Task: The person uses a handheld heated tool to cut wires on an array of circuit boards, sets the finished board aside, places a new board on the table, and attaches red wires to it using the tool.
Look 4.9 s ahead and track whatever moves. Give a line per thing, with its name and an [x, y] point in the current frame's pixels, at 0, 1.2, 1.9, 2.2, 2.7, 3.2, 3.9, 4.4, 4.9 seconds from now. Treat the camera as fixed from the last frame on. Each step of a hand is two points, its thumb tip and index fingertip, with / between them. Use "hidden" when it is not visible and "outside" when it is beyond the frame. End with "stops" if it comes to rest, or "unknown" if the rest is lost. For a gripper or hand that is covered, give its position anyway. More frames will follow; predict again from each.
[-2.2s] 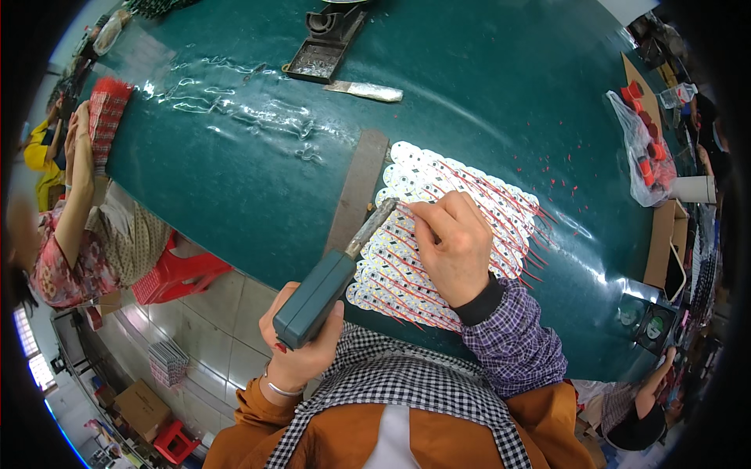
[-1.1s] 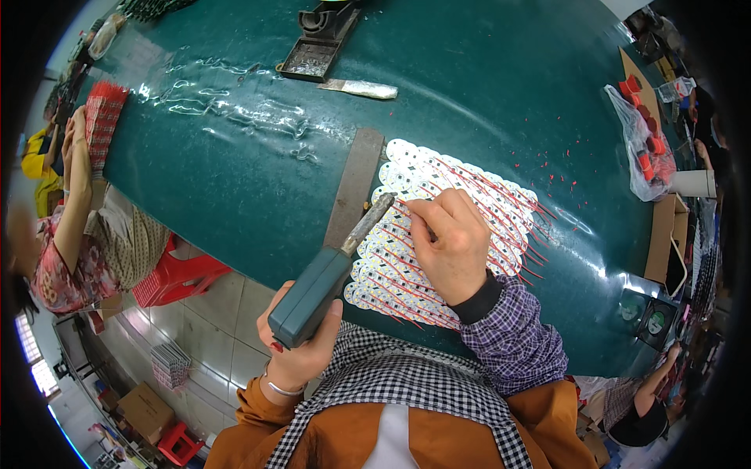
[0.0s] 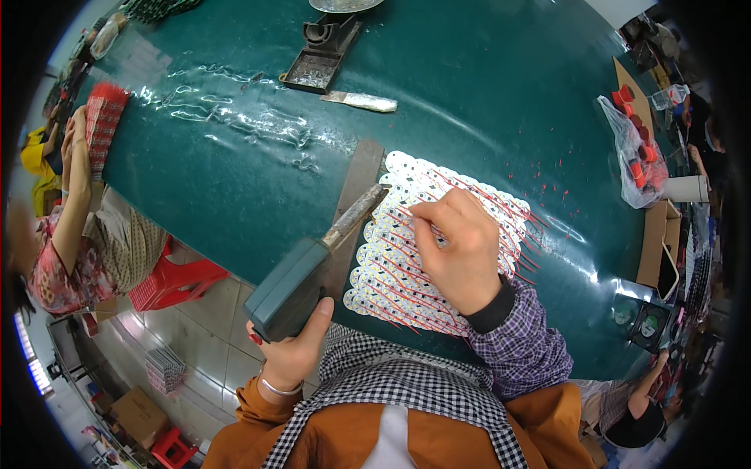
dark green soldering gun: [300, 274] [298, 276] [207, 260] [272, 257] [316, 247] [386, 202] [428, 205] [469, 231] [237, 147]
bundle of short red wires: hidden hidden [649, 178] [632, 169] [637, 172] [555, 199] [524, 275] [515, 288] [521, 241]
tan rubber band: hidden hidden hidden hidden [624, 168] [531, 197] [483, 247] [430, 229] [377, 213]
left hand: [325, 302]/[310, 282] [319, 302]/[304, 281] [243, 286]/[225, 254] [302, 288]/[277, 254] [351, 288]/[319, 249] [424, 262]/[397, 212] [452, 257]/[445, 228] [447, 261]/[457, 233] [291, 180]/[272, 162]
right hand: [421, 219]/[420, 215] [412, 204]/[410, 201] [600, 174]/[601, 164] [627, 173]/[633, 161] [626, 171]/[621, 146] [555, 193]/[525, 169] [496, 260]/[460, 237] [453, 286]/[436, 253] [481, 262]/[480, 235]

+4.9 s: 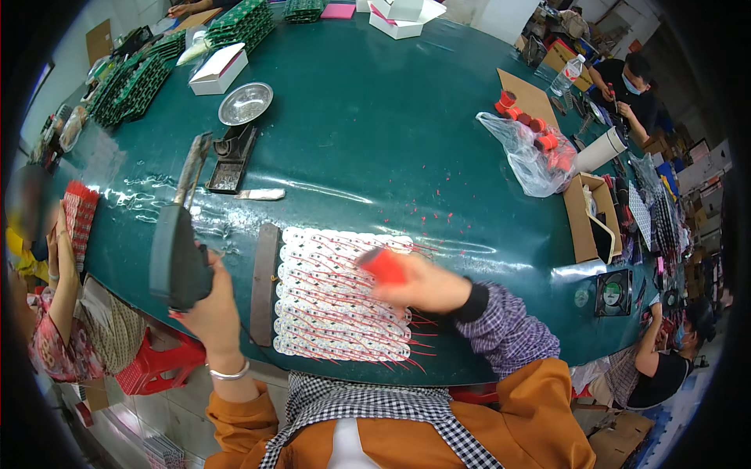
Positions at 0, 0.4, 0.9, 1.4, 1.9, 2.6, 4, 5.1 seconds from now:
dark green soldering gun: [178, 240] [174, 246] [165, 265] [161, 282] [166, 288] [210, 287] [237, 300] [261, 287]
bundle of short red wires: [383, 267] [425, 181] stops
tan rubber band: [274, 271] [250, 267] stops
left hand: [215, 259]/[200, 248] [204, 268]/[187, 253] [197, 287]/[175, 270] [198, 305]/[174, 286] [205, 310]/[177, 290] [238, 312]/[216, 287] [256, 319]/[243, 310] [271, 308]/[262, 296]
right hand: [369, 294]/[368, 274] [434, 194]/[428, 172] [419, 206]/[425, 160] [437, 211]/[427, 183] [426, 210]/[428, 204] [328, 237]/[323, 231] [328, 246]/[318, 237] [327, 247]/[320, 239]

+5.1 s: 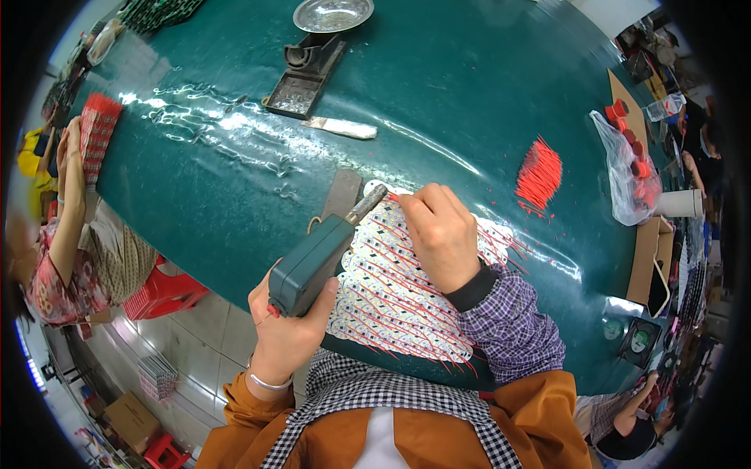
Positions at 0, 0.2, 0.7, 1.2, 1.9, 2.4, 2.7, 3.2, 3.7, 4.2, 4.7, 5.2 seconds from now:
dark green soldering gun: [322, 252] [305, 255] [294, 261] [308, 260] [288, 270] [299, 279] [304, 280] [305, 279] [301, 279] [305, 277] [284, 284] [248, 293]
left hand: [331, 283]/[321, 265] [327, 290]/[314, 273] [316, 293]/[299, 277] [323, 292]/[312, 276] [309, 299]/[288, 280] [315, 308]/[301, 290] [319, 309]/[308, 294] [320, 309]/[307, 290] [320, 310]/[306, 289] [321, 307]/[307, 287] [306, 313]/[289, 295] [286, 321]/[262, 297]
right hand: [413, 214]/[408, 203] [412, 214]/[407, 203] [405, 215]/[400, 205] [399, 212]/[396, 206] [399, 211]/[396, 203] [406, 230]/[404, 223] [407, 230]/[405, 223] [407, 229]/[405, 222] [409, 231]/[413, 237] [405, 230]/[404, 225] [410, 231]/[412, 231] [523, 199]/[525, 188]

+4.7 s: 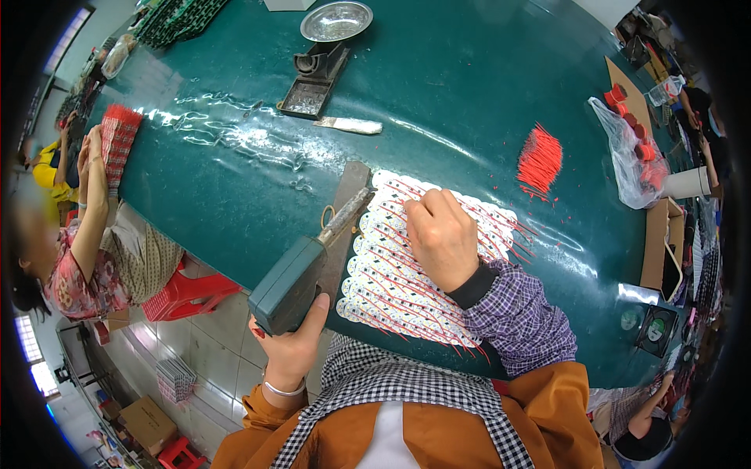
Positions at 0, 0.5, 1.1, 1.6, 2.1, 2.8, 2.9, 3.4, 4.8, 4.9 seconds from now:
dark green soldering gun: [298, 270] [265, 278] [231, 309] [194, 332] [171, 372] [383, 311] [371, 309] [315, 299] [407, 282] [420, 276]
white circuit board panel with red wires: [418, 261] [418, 261] [429, 260] [432, 290] [225, 194] [220, 200] stops
white panel of round circuit boards: hidden hidden hidden hidden [397, 305] [424, 256] stops
left hand: [319, 298]/[303, 280] [299, 304]/[277, 282] [267, 328]/[247, 309] [228, 341]/[205, 327] [199, 375]/[178, 365] [396, 346]/[391, 325] [395, 343]/[383, 320] [351, 325]/[335, 300] [417, 316]/[413, 279] [428, 310]/[426, 279]
right hand: [417, 218]/[418, 218] [525, 184]/[526, 173] [500, 232]/[508, 197] [533, 223]/[534, 191] [271, 141]/[276, 122] [438, 298]/[449, 245] [450, 292]/[457, 241] [545, 174]/[547, 166] [521, 243]/[520, 230] [521, 244]/[519, 231]

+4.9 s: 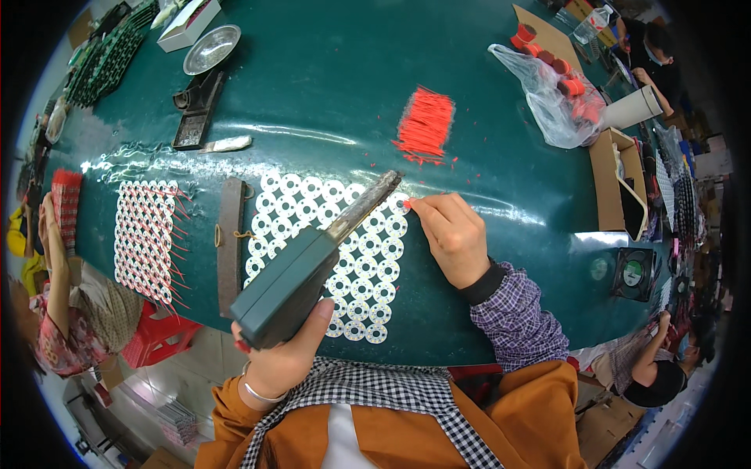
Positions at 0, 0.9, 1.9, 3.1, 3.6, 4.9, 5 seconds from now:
dark green soldering gun: [300, 273] [340, 257] [323, 266] [305, 277] [323, 281] [314, 288] [314, 288]
left hand: [320, 307]/[306, 276] [348, 285]/[341, 269] [337, 293]/[324, 275] [324, 306]/[308, 287] [336, 310]/[323, 293] [329, 315]/[316, 296] [329, 315]/[316, 297]
right hand: [426, 217]/[417, 203] [425, 222]/[416, 204] [416, 223]/[413, 207] [417, 229]/[413, 211] [422, 242]/[414, 225] [415, 244]/[409, 228] [414, 244]/[408, 228]

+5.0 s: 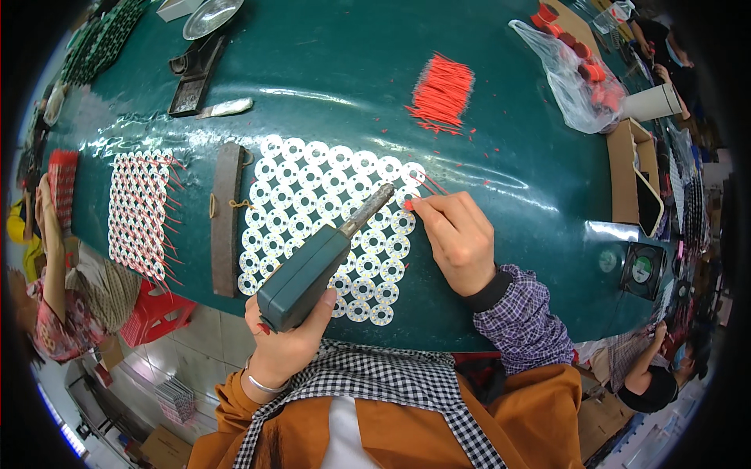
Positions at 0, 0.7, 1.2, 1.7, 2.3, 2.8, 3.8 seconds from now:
dark green soldering gun: [316, 264] [328, 264] [311, 273] [327, 281] [317, 284] [318, 282] [308, 287]
left hand: [332, 294]/[318, 274] [338, 294]/[329, 278] [329, 302]/[315, 281] [336, 308]/[328, 289] [331, 312]/[321, 292] [332, 311]/[321, 293] [325, 318]/[312, 296]
right hand: [425, 220]/[420, 202] [424, 220]/[418, 204] [425, 220]/[419, 204] [430, 236]/[422, 222] stops

